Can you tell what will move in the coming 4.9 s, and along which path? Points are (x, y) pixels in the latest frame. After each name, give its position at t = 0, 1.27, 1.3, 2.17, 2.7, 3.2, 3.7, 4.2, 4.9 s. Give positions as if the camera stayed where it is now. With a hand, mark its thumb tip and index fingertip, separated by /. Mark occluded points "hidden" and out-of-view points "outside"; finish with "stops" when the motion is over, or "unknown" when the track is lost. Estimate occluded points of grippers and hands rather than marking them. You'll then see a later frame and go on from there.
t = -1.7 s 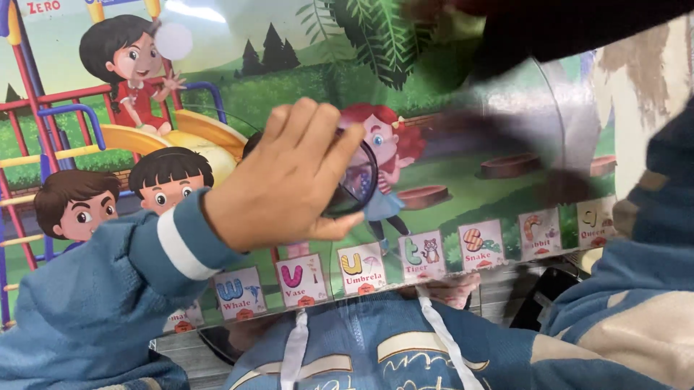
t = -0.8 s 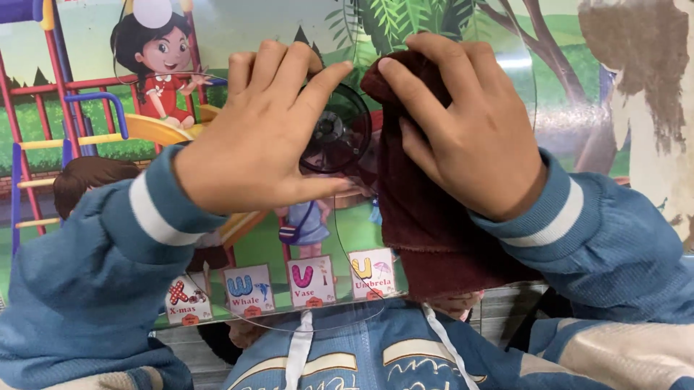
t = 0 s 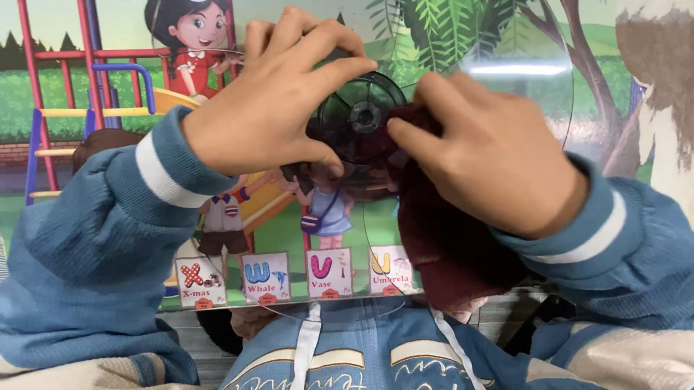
clear plastic fan blade with dark hub: (364, 116) (365, 126) (365, 127) (368, 130) (366, 133) (370, 128) (370, 130) (368, 128) (366, 135)
dark maroon cloth: (455, 222) (448, 193) (448, 193) (454, 186) (460, 195) (449, 192) (454, 201) (462, 199) (440, 189)
left hand: (328, 168)/(370, 67) (337, 179)/(371, 81) (338, 179)/(371, 81) (335, 184)/(374, 84) (335, 186)/(371, 87) (340, 182)/(372, 86) (338, 181)/(372, 84) (338, 182)/(373, 87) (340, 185)/(363, 95)
right hand: (419, 137)/(407, 118) (416, 167)/(407, 153) (416, 166)/(406, 153) (437, 186)/(405, 134) (447, 190)/(405, 146) (443, 163)/(414, 119) (439, 172)/(410, 142) (441, 163)/(407, 134) (444, 145)/(406, 102)

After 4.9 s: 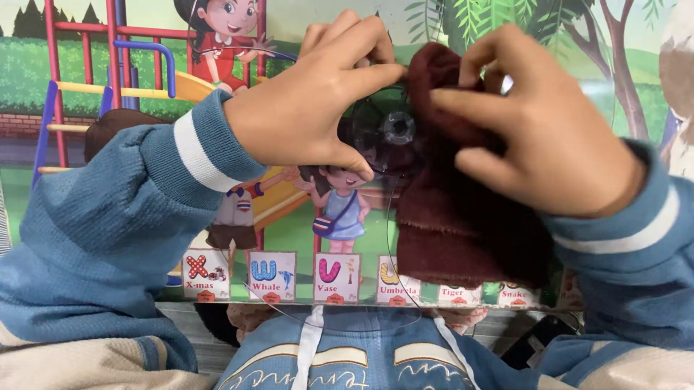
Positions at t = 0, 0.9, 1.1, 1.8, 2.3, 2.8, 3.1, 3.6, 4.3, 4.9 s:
clear plastic fan blade with dark hub: (397, 128) (396, 132) (401, 131) (399, 135) (396, 134) (392, 139) (389, 140) (392, 141) stops
dark maroon cloth: (466, 190) (461, 195) (455, 198) (461, 190) (448, 201) (442, 201) (440, 199) (445, 190) (446, 194) (450, 213)
left hand: (362, 177)/(400, 86) (364, 178)/(403, 90) (366, 182)/(407, 86) (364, 183)/(402, 91) (365, 191)/(396, 93) (364, 198)/(407, 60) (367, 193)/(389, 87) (370, 191)/(379, 91) (370, 168)/(378, 94) (374, 187)/(368, 102)
right hand: (475, 146)/(443, 98) (454, 149)/(427, 109) (446, 123)/(441, 104) (460, 139)/(436, 100) (425, 133)/(402, 109) (426, 138)/(402, 115) (421, 129)/(402, 111) (454, 143)/(410, 115) (391, 173)/(386, 151) (399, 181)/(382, 147)

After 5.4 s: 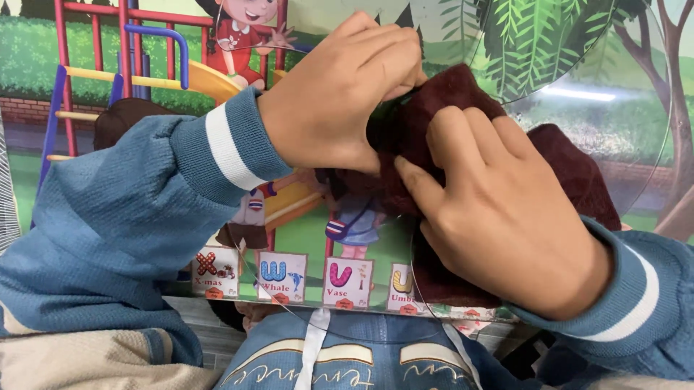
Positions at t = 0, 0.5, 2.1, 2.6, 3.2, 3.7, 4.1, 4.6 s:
clear plastic fan blade with dark hub: (416, 133) (414, 135) outside (409, 62) (431, 144) (409, 145) (409, 149) (418, 156)
dark maroon cloth: (488, 184) (489, 195) hidden hidden (550, 160) (498, 144) (489, 155) (505, 160)
left hand: (386, 153)/(412, 91) (389, 155)/(409, 94) (390, 39)/outside unknown
right hand: (419, 185)/(412, 154) (423, 207)/(409, 174) unknown

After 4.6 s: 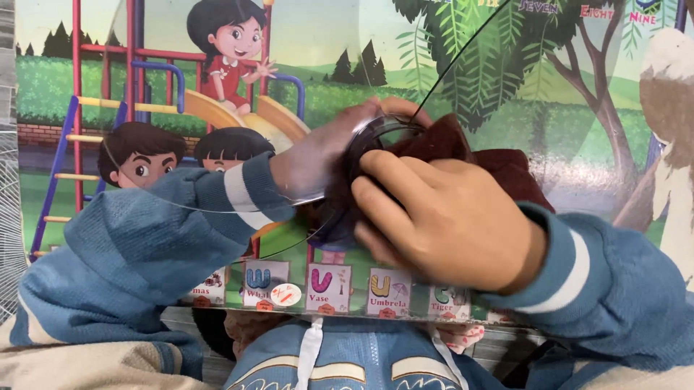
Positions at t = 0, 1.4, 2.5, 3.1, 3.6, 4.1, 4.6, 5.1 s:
clear plastic fan blade with dark hub: (390, 163) (396, 125) (386, 137) (386, 139) (388, 143) (387, 131) (386, 127) (381, 120)
dark maroon cloth: (461, 163) (492, 202) (565, 113) (600, 70) (513, 136) (535, 117) (579, 148) (556, 122)
left hand: (376, 104)/(425, 122) (364, 144)/(379, 134) (360, 155)/(364, 152) (358, 156)/(371, 153) (361, 158)/(370, 154) (356, 148)/(372, 139) (353, 142)/(368, 136) (348, 137)/(363, 130)
right hand: (362, 219)/(358, 178) (483, 244)/(468, 208) (432, 118)/(429, 76) (522, 9)/outside (465, 110)/(441, 91) (462, 131)/(434, 92) (474, 167)/(446, 123) (478, 156)/(431, 140)

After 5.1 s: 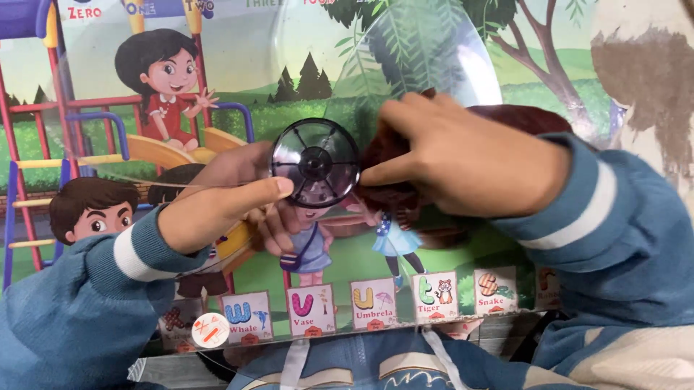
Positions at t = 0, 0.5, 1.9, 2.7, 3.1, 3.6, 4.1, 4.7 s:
clear plastic fan blade with dark hub: (316, 163) (309, 160) (245, 128) (332, 174) (332, 175) (331, 172) (331, 169) (336, 173)
dark maroon cloth: (477, 135) (561, 188) (536, 127) (501, 124) (563, 82) (543, 96) (568, 188) (475, 136)
left hand: (283, 186)/(304, 174) (274, 181)/(293, 176) (178, 128)/(207, 139) (301, 195)/(314, 189) (299, 196)/(322, 177) (300, 194)/(320, 179) (298, 195)/(321, 167) (307, 196)/(322, 178)
right hand: (416, 178)/(367, 172) (472, 245)/(434, 229) (437, 111)/(456, 71) (378, 161)/(349, 104) (453, 38)/outside (427, 56)/(411, 13) (470, 166)/(486, 168) (379, 145)/(340, 111)

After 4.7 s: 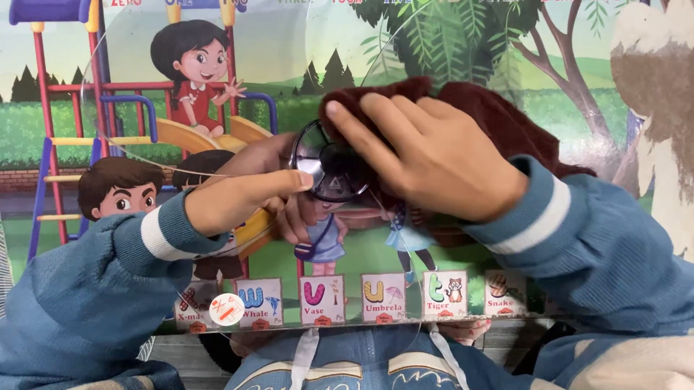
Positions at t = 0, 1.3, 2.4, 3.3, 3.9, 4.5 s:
clear plastic fan blade with dark hub: (333, 159) (319, 137) (323, 152) (322, 150) (324, 151) (319, 161)
dark maroon cloth: (472, 125) (513, 218) (470, 155) (507, 200) (503, 192) (434, 111)
left hand: (303, 179)/(319, 164) (287, 167)/(312, 148) (292, 176)/(314, 157) (290, 174)/(314, 153) (288, 173)/(317, 150) (282, 184)/(310, 168)
right hand: (376, 131)/(338, 92) (471, 179)/(524, 143) (390, 151)/(360, 100) (452, 227)/(410, 202) (493, 133)/(471, 88) (406, 51)/(399, 11)

